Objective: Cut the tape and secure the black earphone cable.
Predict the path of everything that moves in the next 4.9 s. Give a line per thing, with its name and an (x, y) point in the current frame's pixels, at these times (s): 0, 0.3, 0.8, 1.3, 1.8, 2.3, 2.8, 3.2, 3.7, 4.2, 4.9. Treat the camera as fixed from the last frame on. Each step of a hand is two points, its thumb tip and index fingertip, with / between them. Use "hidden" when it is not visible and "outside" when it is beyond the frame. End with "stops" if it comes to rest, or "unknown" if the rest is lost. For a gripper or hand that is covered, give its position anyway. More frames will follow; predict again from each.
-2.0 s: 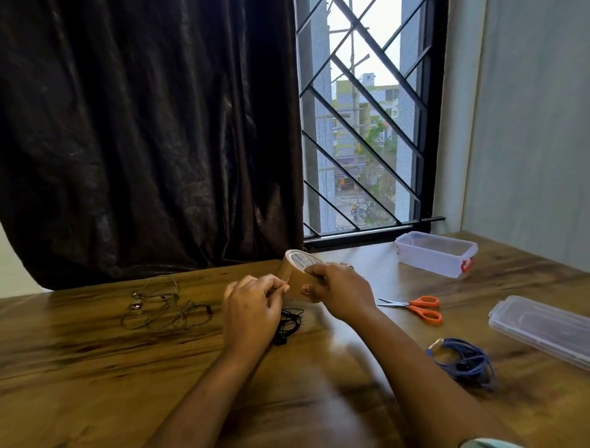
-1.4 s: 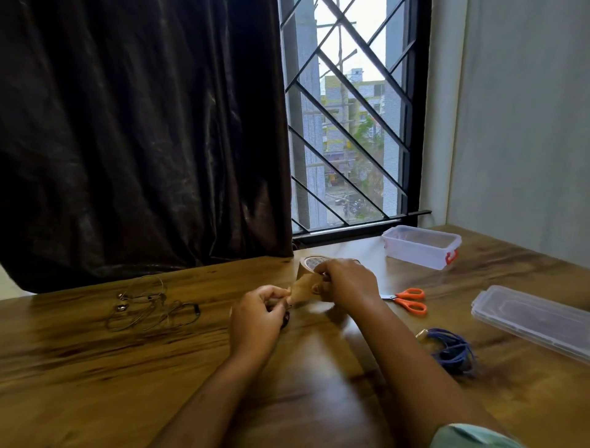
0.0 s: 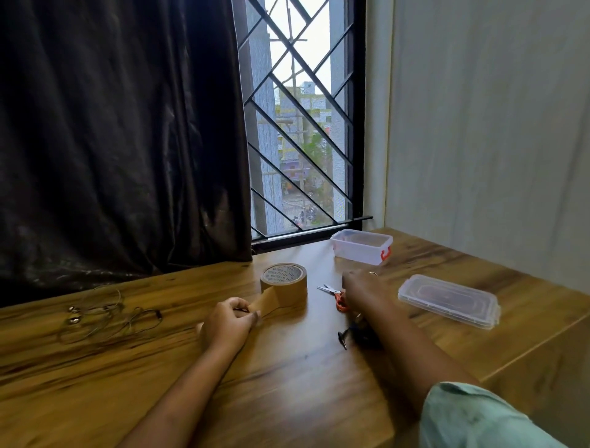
orange-handled scissors: (337, 297) (334, 292) (340, 300) (337, 290) (310, 275) (269, 282) (265, 287) (265, 289) (266, 288) (269, 284) (310, 288)
left hand: (260, 305)/(251, 306) (256, 297)/(252, 303) (259, 301)/(253, 306) (259, 301)/(255, 307) (262, 303)/(258, 310) (261, 303)/(258, 312) (261, 301)/(258, 309) (259, 299)/(259, 303) (259, 298)/(260, 300) (257, 299)/(256, 306) (249, 295)/(251, 302)
right hand: (340, 300)/(346, 289) (345, 297)/(341, 294) (352, 299)/(351, 292) (344, 291)/(345, 288) (312, 283)/(298, 254) (260, 258)/(259, 256) (258, 262)/(256, 260) (259, 268)/(257, 263) (258, 267)/(258, 266) (267, 259)/(263, 260) (312, 306)/(299, 271)

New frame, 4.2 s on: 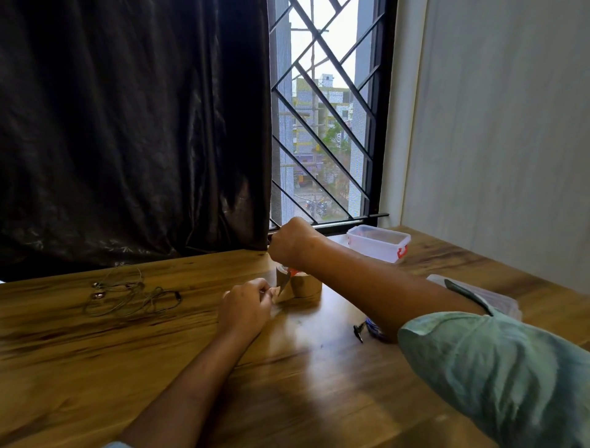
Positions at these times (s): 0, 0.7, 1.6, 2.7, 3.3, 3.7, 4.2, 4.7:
brown tape roll: (302, 283) (302, 283) (296, 277) (340, 263) (346, 259) stops
orange-handled scissors: (289, 272) (328, 280) (309, 323) stops
black earphone cable: hidden (260, 302) (260, 302) (260, 302) (260, 302) (260, 302) (254, 302) (253, 290)
small piece of brown tape: (275, 292) (266, 289) hidden (265, 267) (254, 265) stops
left hand: (275, 287)/(273, 294) (267, 282)/(268, 290) (271, 288)/(269, 290) (268, 275)/(267, 269) (263, 274)/(262, 269) (252, 270)/(247, 261) (246, 293)/(238, 290) (245, 278)/(252, 268)
right hand: (287, 248)/(283, 249) (329, 297)/(317, 262) (307, 281)/(301, 267) (357, 259)/(349, 256) (255, 262)/(251, 260) (258, 262)/(253, 259) (262, 273)/(255, 258) (252, 285)/(252, 259)

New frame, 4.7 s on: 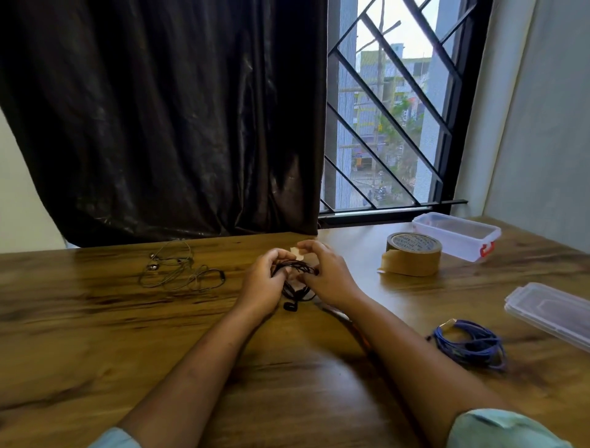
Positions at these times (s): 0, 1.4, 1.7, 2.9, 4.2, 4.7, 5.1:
black earphone cable: (295, 281) (297, 259) (292, 266) (294, 279) stops
small piece of brown tape: (297, 253) (299, 249) (296, 250) (283, 253) (297, 248) (298, 249) (296, 257)
left hand: (289, 265)/(297, 255) (276, 240)/(284, 251) (276, 239)/(287, 251) (279, 251)/(288, 245) (294, 255)/(296, 259) (288, 257)/(296, 232) (286, 255)/(295, 244)
right hand: (297, 273)/(298, 244) (292, 265)/(301, 237) (285, 279)/(292, 249) (292, 252)/(285, 243) (296, 258)/(296, 239) (298, 259)/(297, 240) (296, 259)/(301, 234)

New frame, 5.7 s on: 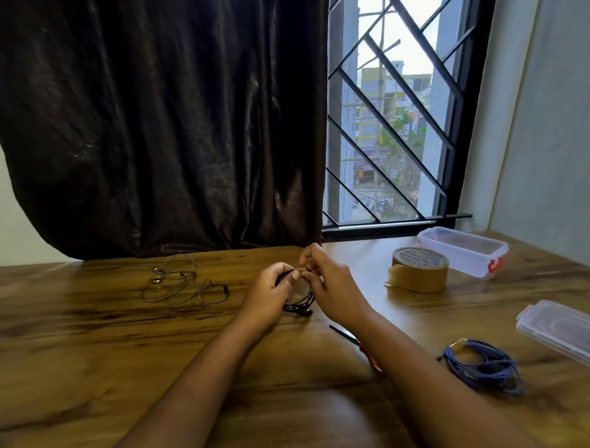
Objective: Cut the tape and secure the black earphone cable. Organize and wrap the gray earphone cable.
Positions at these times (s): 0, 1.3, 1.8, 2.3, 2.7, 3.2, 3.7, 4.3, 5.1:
black earphone cable: (299, 297) (307, 307) (306, 306) (296, 299) (300, 288) (312, 291) (441, 288) (473, 317) (473, 318)
small piece of brown tape: (301, 272) hidden (300, 279) (284, 279) (295, 270) (310, 272) (442, 269) (474, 302) (469, 304)
left hand: (299, 271)/(304, 277) (307, 275)/(310, 283) (292, 272)/(303, 283) (275, 271)/(285, 278) (289, 284)/(288, 275) (296, 284)/(290, 278) (424, 292)/(415, 287) (460, 305)/(453, 302) (275, 291)/(277, 301)
right hand: (307, 272)/(301, 265) (306, 272)/(303, 274) (298, 278)/(297, 279) (301, 294)/(302, 276) (315, 280)/(316, 275) (331, 282)/(329, 279) (464, 288)/(470, 280) (496, 306)/(488, 303) (344, 272)/(345, 278)

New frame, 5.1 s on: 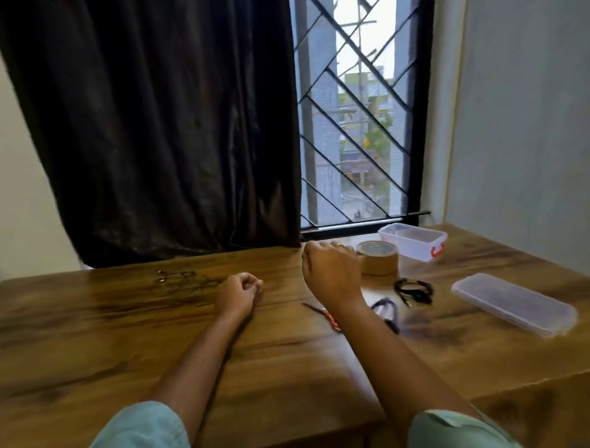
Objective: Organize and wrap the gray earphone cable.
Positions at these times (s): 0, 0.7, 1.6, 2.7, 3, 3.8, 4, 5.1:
gray earphone cable: (184, 285) (205, 287) (264, 309) (231, 287) (238, 284) (257, 289) (259, 290) (261, 299)
left hand: (260, 279)/(262, 285) (187, 280)/(190, 275) (263, 268)/(260, 244) (196, 261)/(197, 265) (171, 248)/(184, 252) (245, 265)/(242, 264) (230, 270)/(239, 254) (239, 261)/(247, 250)
right hand: (310, 259)/(310, 263) (219, 292)/(211, 277) (259, 256)/(255, 260) (282, 236)/(270, 245) (274, 275)/(278, 279) (275, 255)/(272, 257) (280, 263)/(278, 260) (262, 244)/(252, 262)

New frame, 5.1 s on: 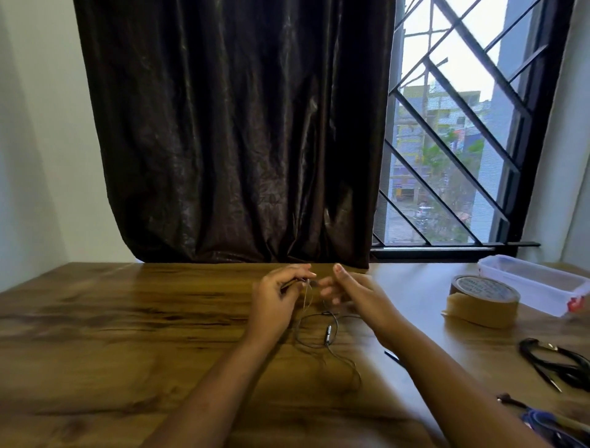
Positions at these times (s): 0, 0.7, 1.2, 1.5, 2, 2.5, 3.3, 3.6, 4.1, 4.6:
gray earphone cable: (319, 330) (322, 325) (324, 310) (328, 316) (322, 315) (321, 324) (325, 329) (324, 321) (316, 321) (327, 325)
left hand: (304, 282)/(316, 271) (298, 279)/(303, 265) (238, 261)/(245, 265) (302, 292)/(299, 278) (275, 268)/(287, 269) (304, 292)/(315, 286) (322, 296)/(326, 286) (281, 265)/(290, 272) (264, 256)/(262, 278) (317, 285)/(316, 281)
right hand: (336, 266)/(319, 286) (336, 283)/(331, 271) (388, 273)/(385, 253) (353, 276)/(354, 241) (349, 270)/(345, 276) (326, 281)/(319, 282) (345, 266)/(340, 276) (359, 261)/(358, 270) (313, 313)/(315, 309) (317, 291)/(316, 291)

